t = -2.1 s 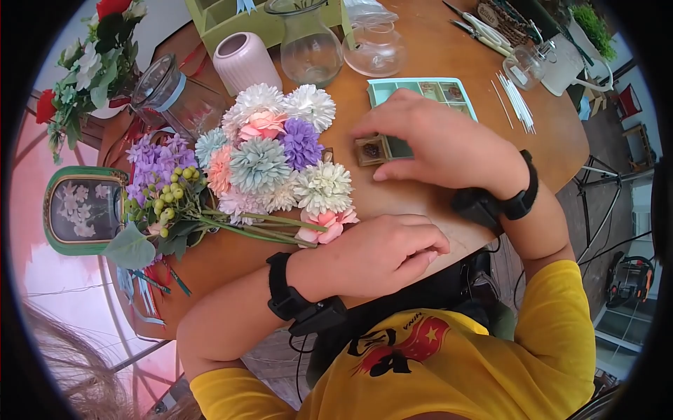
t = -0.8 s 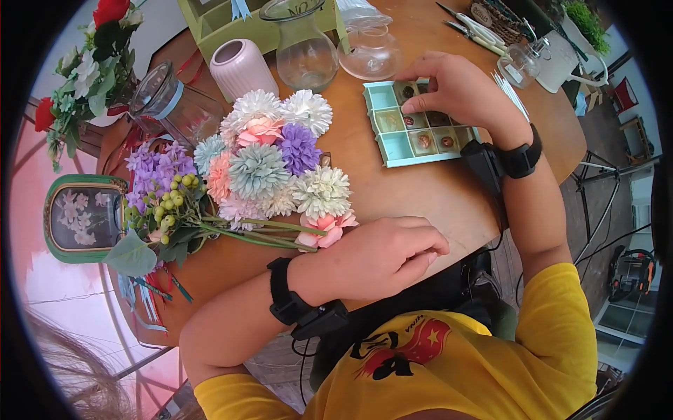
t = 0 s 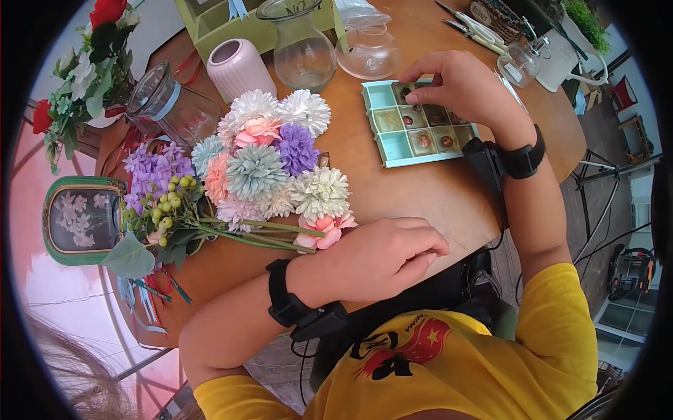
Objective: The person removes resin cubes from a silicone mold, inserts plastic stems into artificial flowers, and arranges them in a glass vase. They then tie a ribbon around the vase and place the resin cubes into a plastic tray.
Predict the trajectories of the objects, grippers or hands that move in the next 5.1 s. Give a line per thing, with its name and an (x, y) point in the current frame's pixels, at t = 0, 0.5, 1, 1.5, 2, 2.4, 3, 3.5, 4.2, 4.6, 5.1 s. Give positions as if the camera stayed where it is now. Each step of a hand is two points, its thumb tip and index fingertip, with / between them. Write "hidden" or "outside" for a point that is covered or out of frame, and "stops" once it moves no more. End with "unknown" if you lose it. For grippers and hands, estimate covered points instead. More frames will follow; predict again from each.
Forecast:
clear resin cube with tan shell: (323, 161) (323, 161) (323, 161) (336, 159) (352, 158) (355, 149) (389, 82) (381, 95) (378, 96) (376, 96) (390, 101)
right hand: (416, 99)/(411, 83) (414, 96)/(407, 85) (390, 109)/(376, 96) (355, 173)/(321, 152) (370, 161)/(345, 141) (368, 160)/(337, 132) (394, 96)/(377, 68) (390, 107)/(372, 80) (393, 104)/(384, 85) (400, 110)/(381, 96) (418, 73)/(403, 64)

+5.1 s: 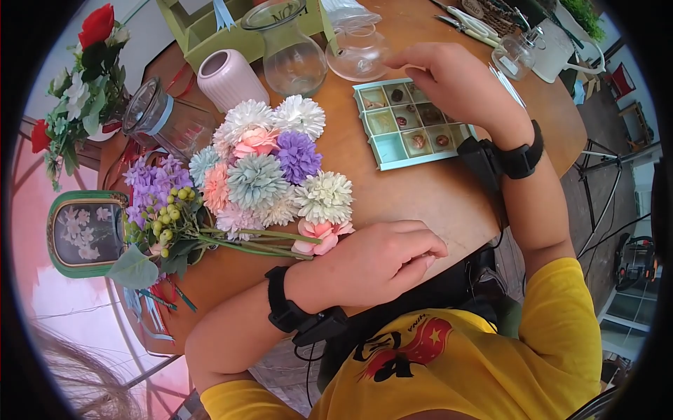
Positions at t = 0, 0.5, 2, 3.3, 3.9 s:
left hand: (428, 262)/(440, 254) (431, 263)/(442, 254) (389, 200)/(369, 131) (388, 201)/(370, 132) (387, 206)/(375, 134)
right hand: (410, 73)/(394, 64) (429, 69)/(426, 64) (423, 61)/(427, 80) (418, 87)/(412, 75) (411, 194)/(373, 129)

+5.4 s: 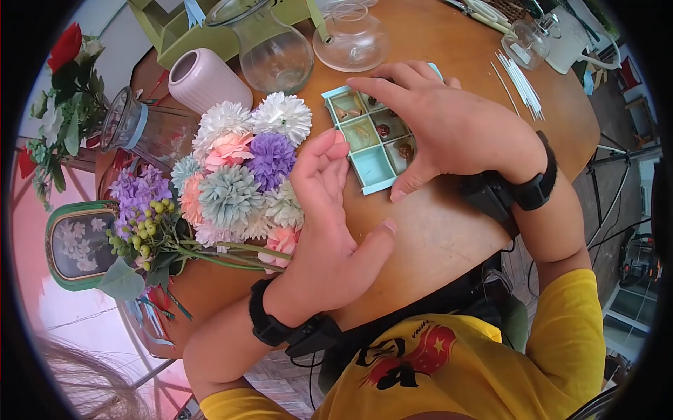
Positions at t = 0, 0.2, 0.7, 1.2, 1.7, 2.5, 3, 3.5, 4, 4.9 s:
mint green compartment tray: (390, 125) (389, 125) (391, 127) (392, 129) (423, 111) (453, 87) (459, 83) (465, 76) (455, 58) (439, 32)
left hand: (379, 225)/(332, 127) (377, 222)/(331, 126) (380, 223)/(344, 132) (381, 223)/(351, 134) (381, 224)/(359, 140) (382, 223)/(358, 141) (385, 224)/(360, 143) (383, 223)/(364, 143) (384, 224)/(364, 146) (382, 223)/(371, 149)

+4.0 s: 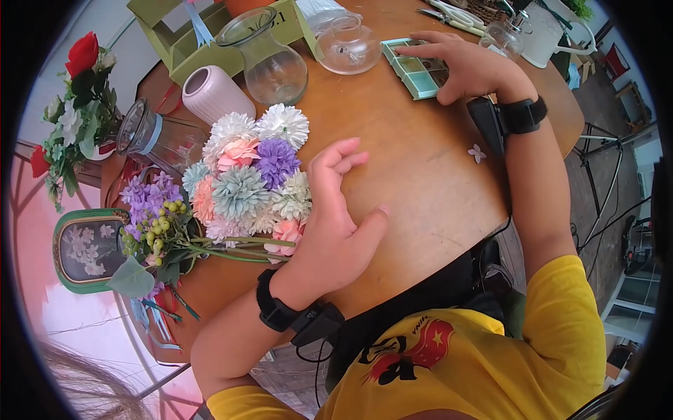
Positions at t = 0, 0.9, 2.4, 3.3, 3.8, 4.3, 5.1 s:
mint green compartment tray: (430, 64) (416, 42) (413, 33) (408, 28) stops
small round glass vase: (348, 45) (348, 45) (348, 45) (358, 55) (345, 154) (343, 166) (343, 166)
left hand: (376, 212)/(354, 144) (374, 212)/(359, 147) (392, 215)/(398, 204) (395, 217)/(401, 206) (407, 255)/(425, 239) (286, 166)/(282, 135) (284, 145)/(261, 139)
right hand: (450, 93)/(400, 51) (426, 67)/(391, 47) (417, 57)/(386, 34) (374, 50)/(364, 43) (371, 144)/(370, 142) (407, 81)/(372, 68) (480, 75)/(468, 60)

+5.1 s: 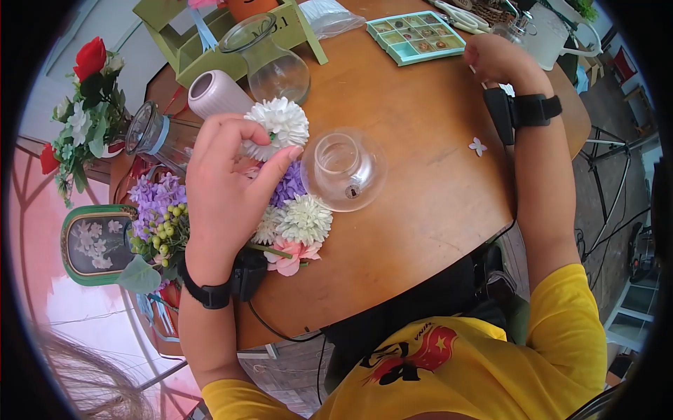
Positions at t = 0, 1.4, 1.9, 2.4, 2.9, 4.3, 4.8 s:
white artificial flower: (277, 128) (288, 126) (284, 126) (288, 127) (290, 126) (289, 126) (293, 112)
white plastic stem: hidden (371, 60) (358, 75) (353, 83) (356, 85) (358, 101) (374, 81)
left hand: (285, 149)/(262, 143) (288, 155)/(271, 109) (290, 154)/(257, 110) (284, 156)/(271, 124) (287, 156)/(270, 120) (282, 161)/(270, 124) (283, 160)/(267, 108)
right hand: (485, 78)/(473, 63) (371, 53)/(364, 42) (358, 85)/(354, 63) (355, 98)/(343, 71) (359, 98)/(346, 75) (348, 115)/(343, 107) (355, 105)/(348, 93)

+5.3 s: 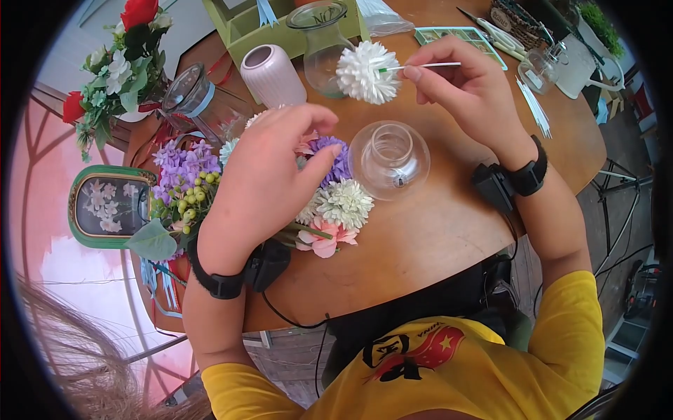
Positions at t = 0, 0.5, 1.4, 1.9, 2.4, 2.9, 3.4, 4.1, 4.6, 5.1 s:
white artificial flower: (368, 72) (383, 94) stops
white plastic stem: (425, 66) (415, 97) (415, 97) (415, 97) (415, 97) (415, 97) (415, 97) (415, 97) (415, 97) hidden
purple artificial flower: (331, 161) (333, 163) (318, 79) (327, 102) (335, 109) (333, 108) (348, 108) (364, 115) (407, 34) (407, 78)
white plastic stem: hidden (472, 118) (462, 105) (443, 84) (426, 95) (419, 93) (424, 100) (416, 112) (463, 39) (431, 89)
left hand: (327, 155)/(326, 114) (314, 179)/(334, 138) (276, 84)/(310, 62) (324, 120)/(334, 87) (341, 128)/(351, 92) (343, 123)/(353, 88) (341, 124)/(361, 86) (351, 131)/(368, 93) (309, 127)/(306, 103) (319, 155)/(312, 136)
right hand: (414, 76)/(408, 69) (447, 71)/(445, 66) (454, 79)/(452, 76) (460, 84)/(454, 71) (443, 100)/(438, 79) (433, 104)/(435, 79) (420, 110)/(417, 90) (420, 123)/(417, 105) (450, 41)/(452, 37) (438, 88)/(441, 81)

